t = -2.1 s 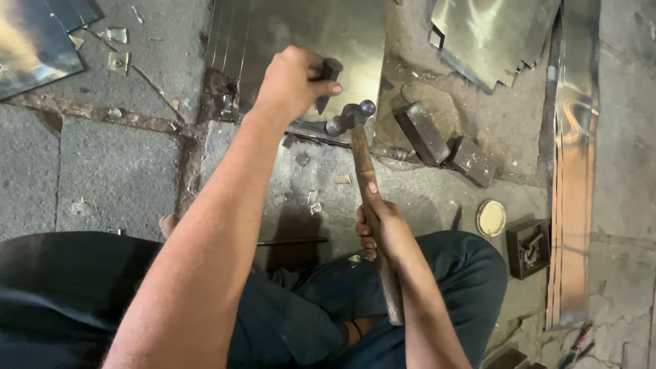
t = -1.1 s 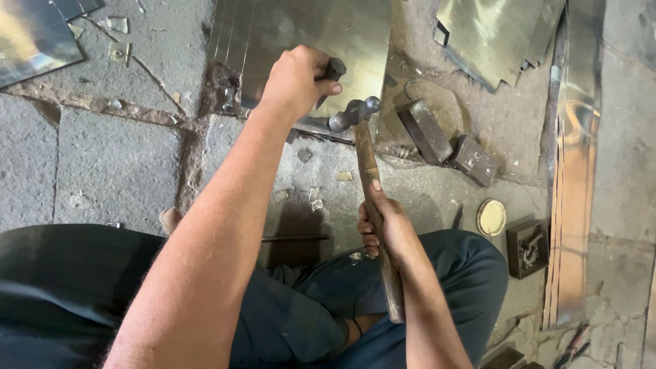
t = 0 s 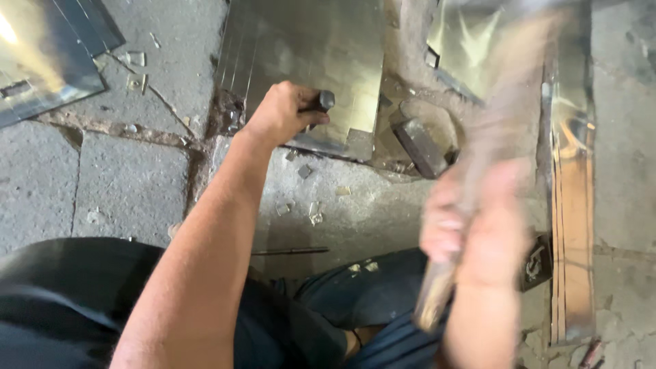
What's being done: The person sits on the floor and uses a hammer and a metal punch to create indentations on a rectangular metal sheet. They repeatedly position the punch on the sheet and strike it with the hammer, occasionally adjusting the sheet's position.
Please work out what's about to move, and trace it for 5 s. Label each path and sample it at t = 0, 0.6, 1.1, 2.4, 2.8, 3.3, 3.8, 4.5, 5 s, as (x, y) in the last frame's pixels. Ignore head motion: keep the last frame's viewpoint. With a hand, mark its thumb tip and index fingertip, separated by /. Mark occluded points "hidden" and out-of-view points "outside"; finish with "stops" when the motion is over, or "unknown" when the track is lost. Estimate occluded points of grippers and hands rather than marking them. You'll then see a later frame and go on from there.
ball-peen hammer with wooden handle: (490, 138) (379, 216) (367, 207) (378, 207) (368, 211) (365, 209) (365, 209) (502, 156) (430, 170)
thick steel chisel: (319, 108) (328, 94) (335, 103) (312, 94) (293, 77) (285, 89) (285, 89) (297, 100) (297, 96)
left hand: (323, 122)/(321, 105) (338, 105)/(333, 83) (342, 113)/(340, 90) (320, 97)/(317, 86) (307, 79)/(301, 64) (301, 100)/(300, 88) (302, 99)/(301, 88) (305, 117)/(301, 105) (303, 110)/(305, 97)
right hand: (522, 174)/(454, 195) (388, 200)/(368, 236) (372, 193)/(360, 225) (383, 199)/(368, 232) (368, 195)/(359, 231) (367, 194)/(361, 229) (368, 194)/(361, 230) (527, 198)/(455, 221) (455, 190)/(409, 219)

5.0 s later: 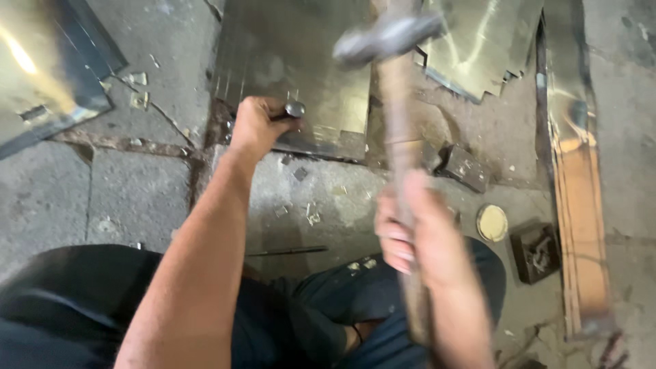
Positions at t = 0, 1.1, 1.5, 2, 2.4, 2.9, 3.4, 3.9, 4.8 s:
ball-peen hammer with wooden handle: (403, 164) (354, 214) (353, 212) (519, 139) (407, 195) (431, 236) (431, 236) (431, 236) (422, 228)
thick steel chisel: (290, 113) (298, 119) (293, 117) (297, 121) (281, 93) (268, 179) (271, 188) (275, 197) (275, 197)
thin pointed metal punch: (287, 251) (287, 251) (287, 251) (287, 251) (287, 251) (287, 251) (287, 251) (287, 251) (284, 186)
dark rectangular metal sheet with notched corners: (295, 62) (295, 62) (295, 62) (295, 62) (295, 62) (295, 62) (309, 50) (307, 54) (311, 70)
left hand: (298, 125)/(299, 113) (303, 132)/(299, 116) (299, 129)/(295, 113) (302, 135)/(296, 118) (301, 107)/(291, 91) (293, 179)/(264, 157) (268, 130)/(277, 142) (259, 128)/(266, 144) (283, 179)/(265, 150)
right hand: (426, 179)/(392, 211) (351, 199)/(346, 231) (353, 198)/(348, 232) (505, 191)/(438, 203) (409, 202)/(413, 230) (383, 181)/(397, 167) (321, 144)/(316, 147) (323, 149)/(320, 152) (367, 207)/(400, 170)

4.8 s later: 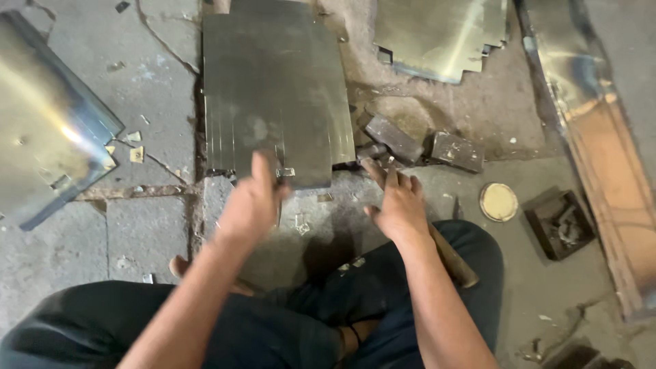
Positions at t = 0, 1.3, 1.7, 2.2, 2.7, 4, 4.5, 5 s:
ball-peen hammer with wooden handle: (418, 218) (393, 222) (441, 182) (426, 167) (426, 162) (419, 208) (419, 212) (420, 214)
thin pointed metal punch: (277, 200) (287, 151) (293, 161) hidden hidden hidden (298, 211) (294, 181)
dark rectangular metal sheet with notched corners: (277, 94) (277, 94) (277, 94) (291, 96) stops
left hand: (279, 194)/(260, 172) (296, 155)/(289, 151) (303, 163)/(303, 166) (313, 248)/(297, 232) (311, 261)/(312, 261) (276, 217)/(265, 213) (289, 217)/(285, 208) (298, 183)/(285, 178)
right hand: (367, 207)/(392, 165) (389, 233)/(408, 254) (428, 183)/(444, 185) (329, 183)/(347, 183) (411, 170)/(418, 175) (402, 205)/(412, 225) (399, 208)/(409, 226) (402, 211)/(413, 228)

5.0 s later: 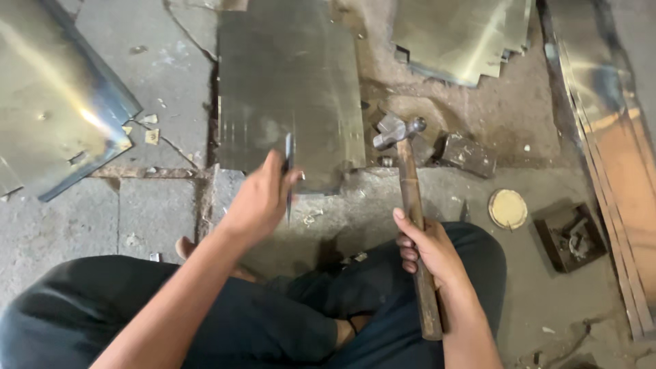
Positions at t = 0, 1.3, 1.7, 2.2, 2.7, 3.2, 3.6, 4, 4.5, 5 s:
ball-peen hammer with wooden handle: (415, 217) (393, 246) (397, 241) (388, 249) (387, 248) (370, 246) (391, 368) (452, 325) stops
thin pointed metal punch: (289, 176) (311, 160) (303, 156) (308, 153) (312, 160) (314, 171) (314, 245) (311, 250) (308, 257) (308, 257)
left hand: (293, 178)/(281, 173) (306, 166)/(304, 157) (302, 159)/(303, 154) (309, 157)/(305, 149) (311, 163)/(305, 158) (308, 178)/(317, 163) (324, 247)/(322, 236) (318, 210)/(306, 213) (294, 173)/(302, 168) (295, 171)/(288, 178)
right hand: (397, 213)/(407, 231) (389, 253)/(389, 281) (395, 257)/(387, 281) (383, 239)/(378, 271) (380, 245)/(378, 273) (361, 243)/(366, 271) (477, 349)/(484, 363) (363, 205)/(349, 210) (339, 161)/(341, 169) (327, 168)/(332, 170)

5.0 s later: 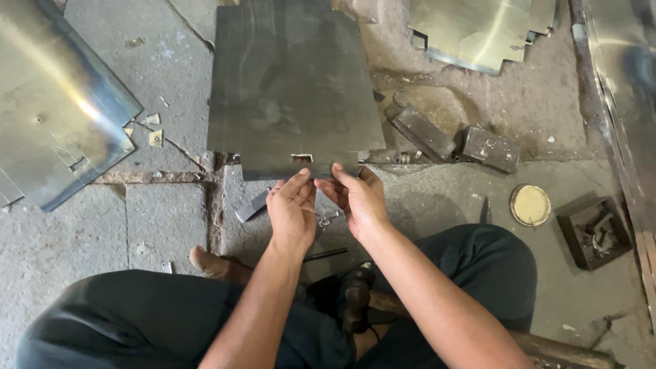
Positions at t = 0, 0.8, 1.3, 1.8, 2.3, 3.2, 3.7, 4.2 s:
dark rectangular metal sheet with notched corners: (294, 84) (293, 81) (293, 81) (291, 81) (296, 83) (300, 80) (288, 6) (260, 68)
left hand: (303, 170)/(295, 178) (258, 177)/(297, 156) (232, 185)/(297, 147) (297, 162)/(297, 160) (287, 159)/(294, 163) (234, 140)/(194, 117) (119, 83)/(102, 78) (269, 158)/(259, 152)
right hand: (337, 166)/(342, 169) (338, 161)/(340, 160) (338, 159)/(342, 160) (341, 155)/(342, 154) (346, 153)/(349, 152) (334, 154)/(341, 138) (272, 72)/(262, 54) (271, 198)/(272, 169)

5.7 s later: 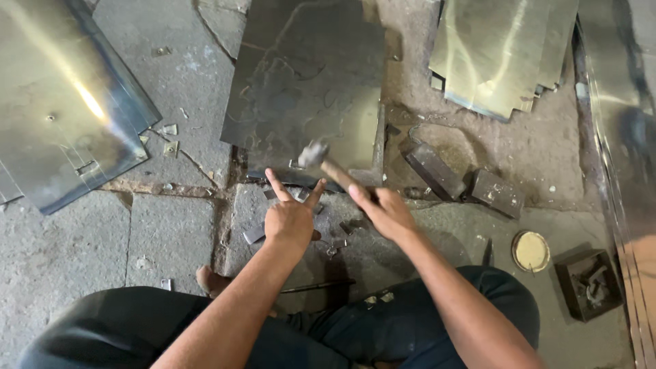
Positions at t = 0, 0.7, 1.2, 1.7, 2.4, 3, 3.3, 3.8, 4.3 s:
ball-peen hammer with wooden handle: (384, 207) (383, 210) (380, 204) (376, 210) (373, 211) (390, 208) (394, 205) (481, 267) (479, 294)
left hand: (313, 237)/(321, 178) (303, 222)/(325, 177) (317, 236)/(323, 177) (313, 234)/(325, 178) (310, 220)/(326, 176) (315, 229)/(327, 174) (322, 235)/(327, 174) (311, 219)/(321, 165) (305, 206)/(291, 148)
right hand: (353, 188)/(369, 212) (349, 189)/(365, 210) (351, 184)/(362, 202) (341, 183)/(355, 197) (337, 187)/(352, 199) (356, 188)/(375, 210) (361, 186)/(379, 205) (434, 253)/(455, 266) (406, 190)/(422, 194)

